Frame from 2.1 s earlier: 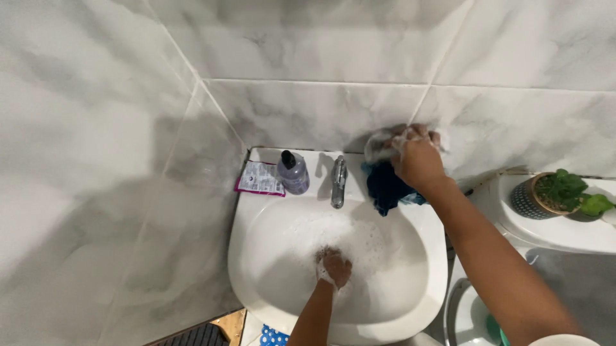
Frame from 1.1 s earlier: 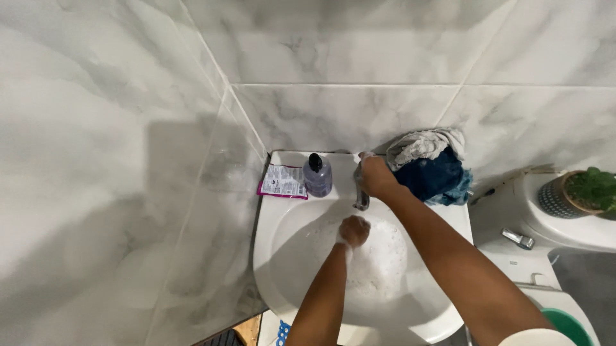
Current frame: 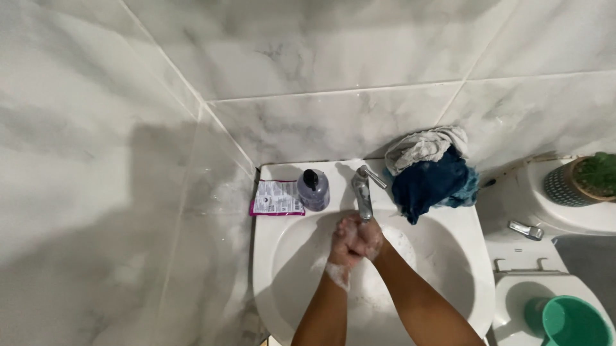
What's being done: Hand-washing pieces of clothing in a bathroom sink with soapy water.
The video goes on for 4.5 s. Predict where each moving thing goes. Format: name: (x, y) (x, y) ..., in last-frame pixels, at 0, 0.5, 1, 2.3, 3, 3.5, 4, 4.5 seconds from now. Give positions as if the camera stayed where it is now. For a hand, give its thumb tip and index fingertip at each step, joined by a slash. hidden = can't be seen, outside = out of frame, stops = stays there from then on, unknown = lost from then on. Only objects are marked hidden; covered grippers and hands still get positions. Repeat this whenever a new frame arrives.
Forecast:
light blue cloth: (463, 190) (463, 190) (463, 190) (463, 190) (395, 256) (364, 230) (364, 235) (364, 239)
dark navy garment: (428, 184) (428, 184) (428, 184) (428, 184) (370, 281) (363, 262) (363, 255) (361, 271)
off-white cloth: (424, 146) (424, 146) (424, 146) (424, 146) (356, 242) (331, 237) (334, 243) (373, 295)
left hand: (366, 246)/(378, 222) (362, 232)/(366, 222) (346, 214)/(356, 216) (350, 225)/(356, 228) (342, 224)/(345, 225) (374, 276)/(360, 230) (363, 273)/(348, 235) (334, 243)/(343, 236)
right hand: (353, 218)/(349, 221) (359, 249)/(355, 243) (362, 218)/(356, 217) (407, 175)/(456, 131) (372, 279)/(358, 262) (369, 261)/(376, 230) (367, 259)/(378, 234) (365, 263)/(363, 244)

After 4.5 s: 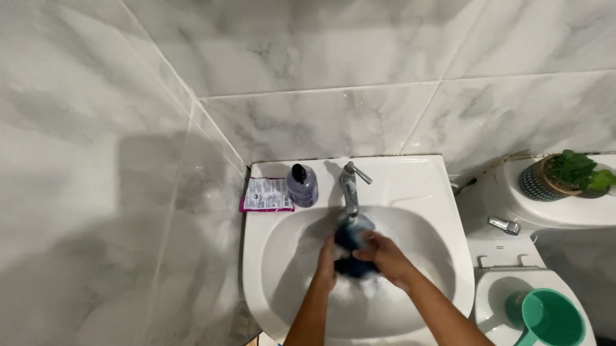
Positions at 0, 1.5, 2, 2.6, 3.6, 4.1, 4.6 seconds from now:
light blue cloth: (356, 231) (334, 242) (375, 234) (372, 250) (411, 251) (385, 247) (363, 292)
dark navy garment: (353, 261) (328, 273) (363, 292) stops
left hand: (329, 239)/(338, 233) (308, 236)/(315, 237) (354, 236)/(339, 225) (342, 201)/(332, 216) (328, 228)/(323, 229) (348, 237)/(346, 233) (346, 225)/(346, 223)
right hand: (359, 257)/(357, 239) (384, 236)/(363, 240) (401, 249)/(407, 240) (362, 245)/(374, 223) (402, 230)/(401, 223) (363, 263)/(367, 252) (341, 230)/(339, 226)

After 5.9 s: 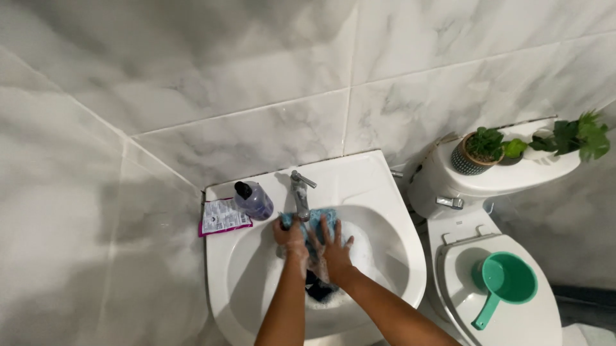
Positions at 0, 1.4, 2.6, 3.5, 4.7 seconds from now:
light blue cloth: (316, 227) (331, 254) (302, 248) (311, 263) (367, 240)
left hand: (299, 215)/(287, 217) (316, 264)/(311, 248) (267, 215)/(279, 232) (301, 249)/(305, 247) (313, 255)/(310, 243)
right hand: (314, 261)/(310, 230) (362, 233)/(353, 227) (316, 241)/(318, 214) (301, 262)/(305, 245) (353, 281)/(357, 282)

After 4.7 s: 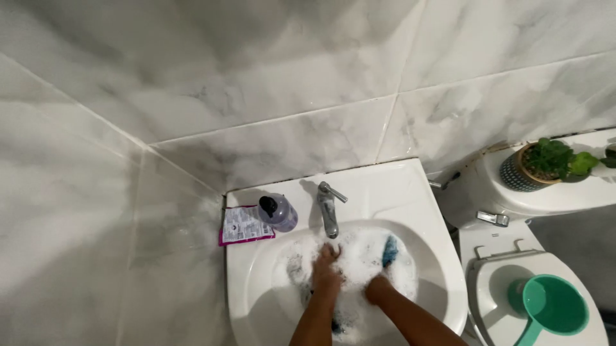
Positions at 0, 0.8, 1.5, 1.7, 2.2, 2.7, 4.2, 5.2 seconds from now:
light blue cloth: (389, 252) (352, 264) (344, 278) (344, 280) (336, 278) (331, 284) (407, 242) (397, 181)
dark navy garment: (336, 326) (336, 326) (336, 326) (336, 326) (336, 326) (336, 326) (336, 326) (360, 302)
left hand: (332, 266)/(328, 252) (337, 258)/(334, 262) (317, 262)/(325, 242) (320, 263)/(322, 257) (309, 259)/(322, 252) (341, 247)/(341, 255) (361, 228)/(382, 225) (348, 278)/(340, 265)
right hand: (371, 293)/(375, 294) (358, 237)/(351, 245) (370, 266)/(366, 266) (373, 270)/(371, 266) (348, 262)/(349, 253) (326, 321)/(322, 317) (425, 215)/(417, 224) (351, 258)/(364, 238)

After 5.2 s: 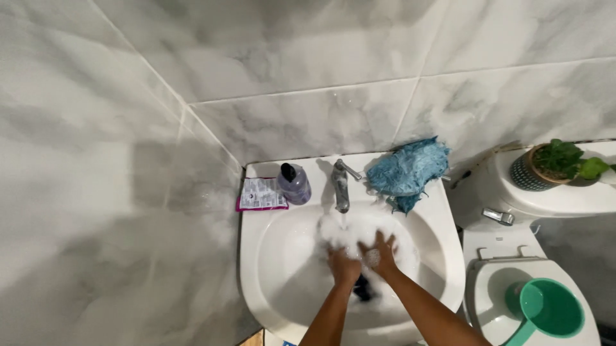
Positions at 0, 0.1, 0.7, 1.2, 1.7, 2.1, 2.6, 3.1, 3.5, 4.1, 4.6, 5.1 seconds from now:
dark navy garment: (363, 286) (368, 287) (351, 249) (352, 250) (356, 256) (370, 263) (411, 252) (374, 245) (377, 241) (356, 272) (377, 291) (344, 252)
left hand: (353, 264)/(346, 252) (357, 255)/(355, 245) (351, 249)/(339, 241) (325, 232)/(327, 226) (308, 239)/(307, 228) (340, 238)/(343, 224) (334, 251)/(317, 230) (335, 256)/(331, 246) (348, 273)/(345, 271) (333, 240)/(340, 237) (343, 256)/(350, 241) (343, 250)/(339, 231)
right hand: (357, 247)/(371, 231) (360, 247)/(363, 234) (352, 229)/(353, 216) (366, 230)/(355, 216) (384, 235)/(376, 225) (357, 231)/(352, 225) (401, 223)/(395, 220) (365, 275)/(362, 269) (376, 272)/(374, 268) (347, 234)/(343, 227) (389, 228)/(390, 230) (371, 262)/(357, 233)

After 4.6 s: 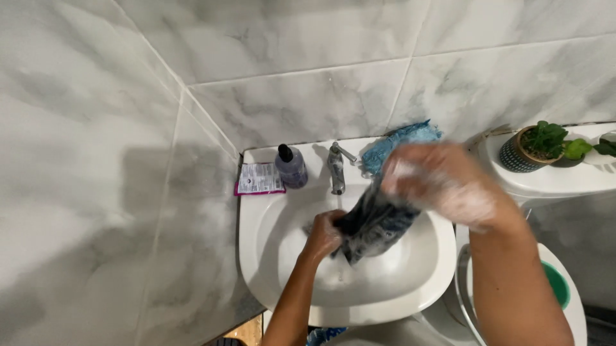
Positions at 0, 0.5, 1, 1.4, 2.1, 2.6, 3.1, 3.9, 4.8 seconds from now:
dark navy garment: (375, 223) (342, 231) (313, 233) (325, 203) (313, 227) (346, 208) (344, 207) (352, 228) (343, 228)
left hand: (342, 232)/(349, 217) (341, 232)/(338, 213) (339, 258)/(335, 259) (321, 197)/(319, 198) (348, 217)/(342, 216) (346, 194)/(340, 202) (347, 199)/(345, 203) (331, 197)/(334, 205) (322, 204)/(324, 198)
right hand: (387, 187)/(387, 189) (368, 242)/(355, 214) (380, 259)/(383, 253) (338, 205)/(334, 204) (321, 194)/(321, 200) (347, 160)/(355, 144) (332, 173)/(342, 156) (370, 205)/(368, 217) (350, 205)/(359, 209)

